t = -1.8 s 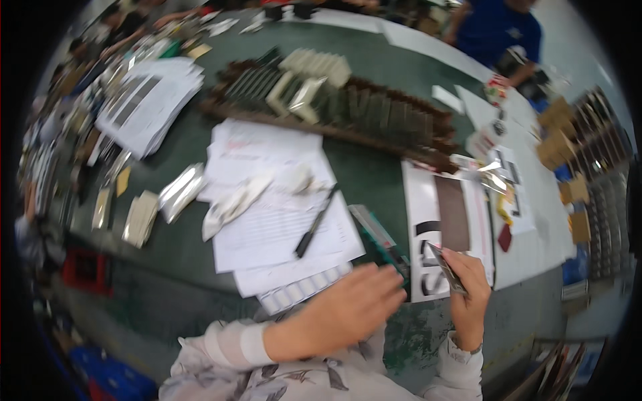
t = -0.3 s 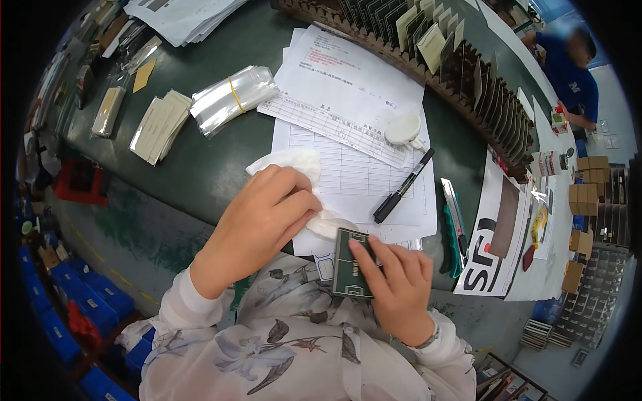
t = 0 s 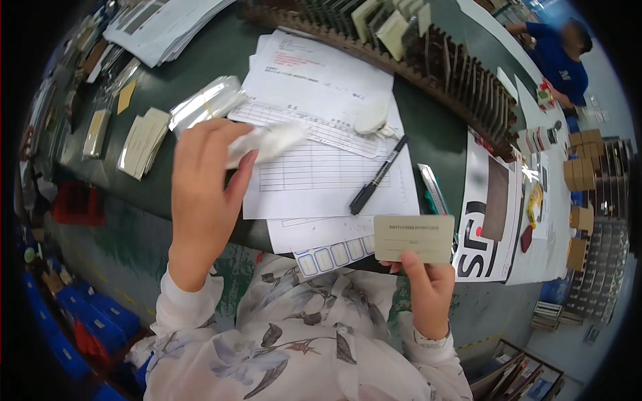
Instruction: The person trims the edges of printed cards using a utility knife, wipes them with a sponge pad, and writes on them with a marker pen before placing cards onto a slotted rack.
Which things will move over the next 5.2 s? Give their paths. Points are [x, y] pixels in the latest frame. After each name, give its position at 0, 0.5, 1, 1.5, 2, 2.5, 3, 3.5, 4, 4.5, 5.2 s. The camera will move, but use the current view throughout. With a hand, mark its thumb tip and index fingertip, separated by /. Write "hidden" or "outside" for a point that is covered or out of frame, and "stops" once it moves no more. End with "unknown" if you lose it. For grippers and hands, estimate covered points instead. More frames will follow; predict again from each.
green and cream printed card: [413, 239] [408, 242] [367, 285] [389, 252] [388, 237] [387, 230] [378, 250] [389, 260] [508, 236] [485, 223] [489, 247]
stained white cloth: [261, 143] [248, 142] stops
left hand: [245, 152]/[246, 132] [380, 244]/[376, 221] [393, 245]/[386, 244] [363, 243]/[368, 241] [347, 226]/[363, 221] [343, 219]/[360, 210] [343, 247]/[356, 236] [350, 257]/[357, 243] [425, 294]/[448, 278] [429, 295]/[449, 282] [438, 305]/[455, 293]
right hand: [404, 256]/[395, 248] [406, 259]/[388, 241] [369, 297]/[351, 285] [386, 270]/[371, 256] [412, 256]/[400, 242] [410, 251]/[399, 237] [402, 259]/[401, 230] [399, 270]/[384, 244] [504, 236]/[509, 226] [489, 232]/[492, 223] [499, 260]/[500, 246]

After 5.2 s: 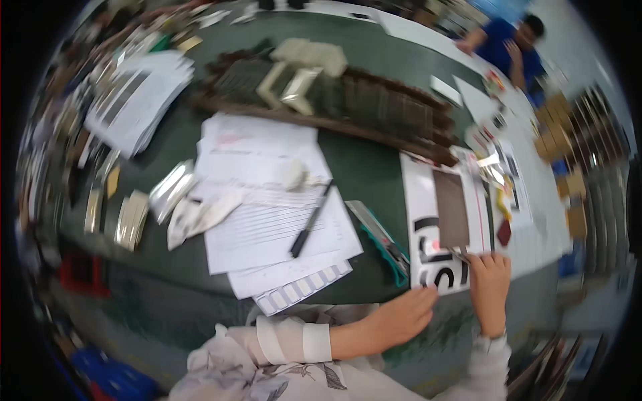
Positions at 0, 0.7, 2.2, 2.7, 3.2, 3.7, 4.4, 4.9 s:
green and cream printed card: [456, 254] [260, 269] [325, 293] [315, 271] [314, 264] [320, 282] [309, 267] [315, 268]
left hand: [414, 324]/[427, 308] [220, 250]/[222, 227] [292, 247]/[295, 256] [280, 281]/[294, 273] [286, 287]/[293, 277] [285, 283]/[289, 275] [276, 272]/[281, 263] [287, 288]/[288, 262]
right hand: [472, 262]/[468, 248] [283, 273]/[250, 250] [331, 302]/[319, 291] [356, 262]/[351, 238] [361, 246]/[354, 225] [340, 261]/[331, 250] [330, 270]/[333, 233] [330, 271]/[335, 239]

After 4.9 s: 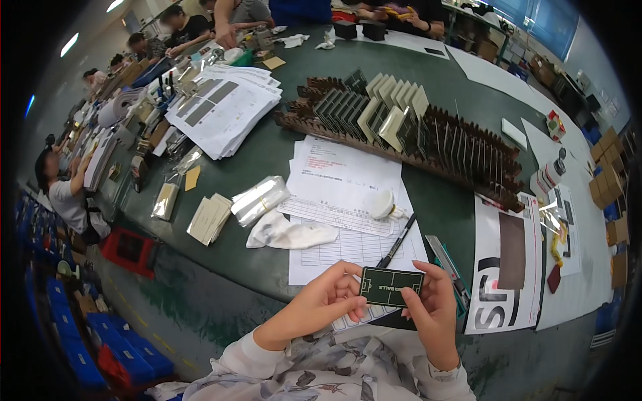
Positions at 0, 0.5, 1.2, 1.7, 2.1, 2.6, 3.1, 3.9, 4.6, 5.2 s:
green and cream printed card: [391, 288] [389, 278] [383, 284] [371, 230] [505, 151] [462, 109] [459, 119] hidden hidden hidden
cream printed card: hidden hidden hidden hidden hidden hidden hidden [446, 111] [451, 211] [439, 301]
left hand: [362, 302]/[368, 278] [351, 290]/[361, 263] [349, 274]/[359, 260] [329, 233]/[332, 235] [486, 156]/[483, 151] [455, 107]/[448, 102] [445, 84]/[435, 81] [431, 108]/[423, 112] [452, 295]/[494, 261] [467, 298]/[500, 269]
right hand: [406, 292]/[415, 263] [419, 292]/[427, 251] [414, 296]/[417, 258] [402, 293]/[402, 268] [389, 293]/[390, 277] [384, 305]/[384, 287] [386, 305]/[386, 287] [397, 297]/[396, 286] [426, 296]/[420, 291] [424, 305]/[412, 301]

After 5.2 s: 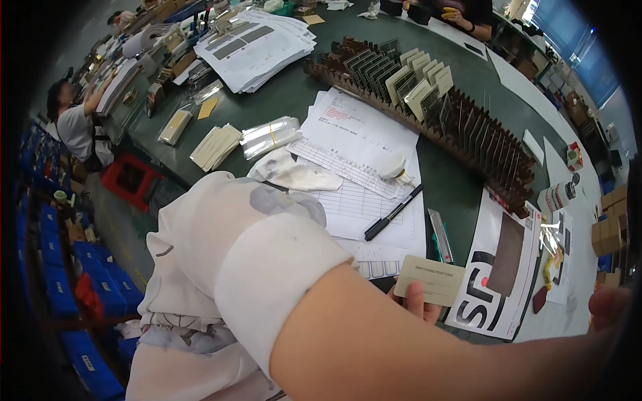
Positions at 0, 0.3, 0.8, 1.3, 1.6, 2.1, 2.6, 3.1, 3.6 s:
cream printed card: [429, 281] [433, 278] [427, 277] [436, 256] [429, 258] [426, 258] [423, 258] [417, 265] [413, 262]
left hand: [468, 264]/[507, 238] [479, 274]/[514, 253] [476, 274]/[511, 259] [459, 263]/[496, 248] [427, 244]/[466, 231] [435, 236]/[477, 227] [287, 46]/[275, 34] [296, 10]/[290, 1] [299, 10]/[293, 8]
right hand: [414, 280]/[402, 273] [420, 281]/[407, 274] [407, 279]/[394, 274] [409, 274]/[397, 271] [412, 278]/[400, 275] [405, 273]/[396, 270] [406, 258]/[394, 257] [396, 267]/[390, 263] [392, 265]/[385, 263]

